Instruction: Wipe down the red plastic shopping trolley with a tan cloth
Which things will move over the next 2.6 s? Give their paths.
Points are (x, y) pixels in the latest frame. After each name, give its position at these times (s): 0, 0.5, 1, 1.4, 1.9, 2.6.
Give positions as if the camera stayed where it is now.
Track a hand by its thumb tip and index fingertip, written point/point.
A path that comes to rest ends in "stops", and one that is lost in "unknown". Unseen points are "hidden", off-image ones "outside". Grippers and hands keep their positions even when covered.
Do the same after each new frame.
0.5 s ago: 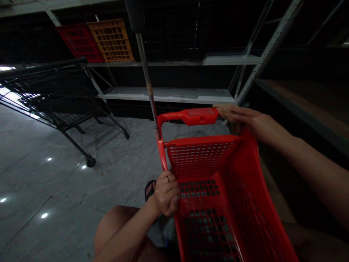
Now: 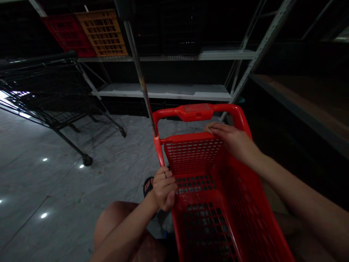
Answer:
red plastic shopping trolley: (207, 178) (207, 177) (209, 178) (209, 175) (206, 171) (204, 165)
tan cloth: (213, 128) (203, 130) (184, 129) (202, 125) (187, 122) (179, 128)
left hand: (174, 190)/(173, 196) (176, 188)/(176, 194) (174, 188)/(173, 195) (173, 170)/(173, 170) (169, 143)/(167, 147) (167, 143)/(168, 148)
right hand: (224, 137)/(209, 130) (216, 142)/(202, 133) (189, 142)/(176, 133) (207, 136)/(198, 124) (193, 135)/(182, 128) (175, 144)/(172, 139)

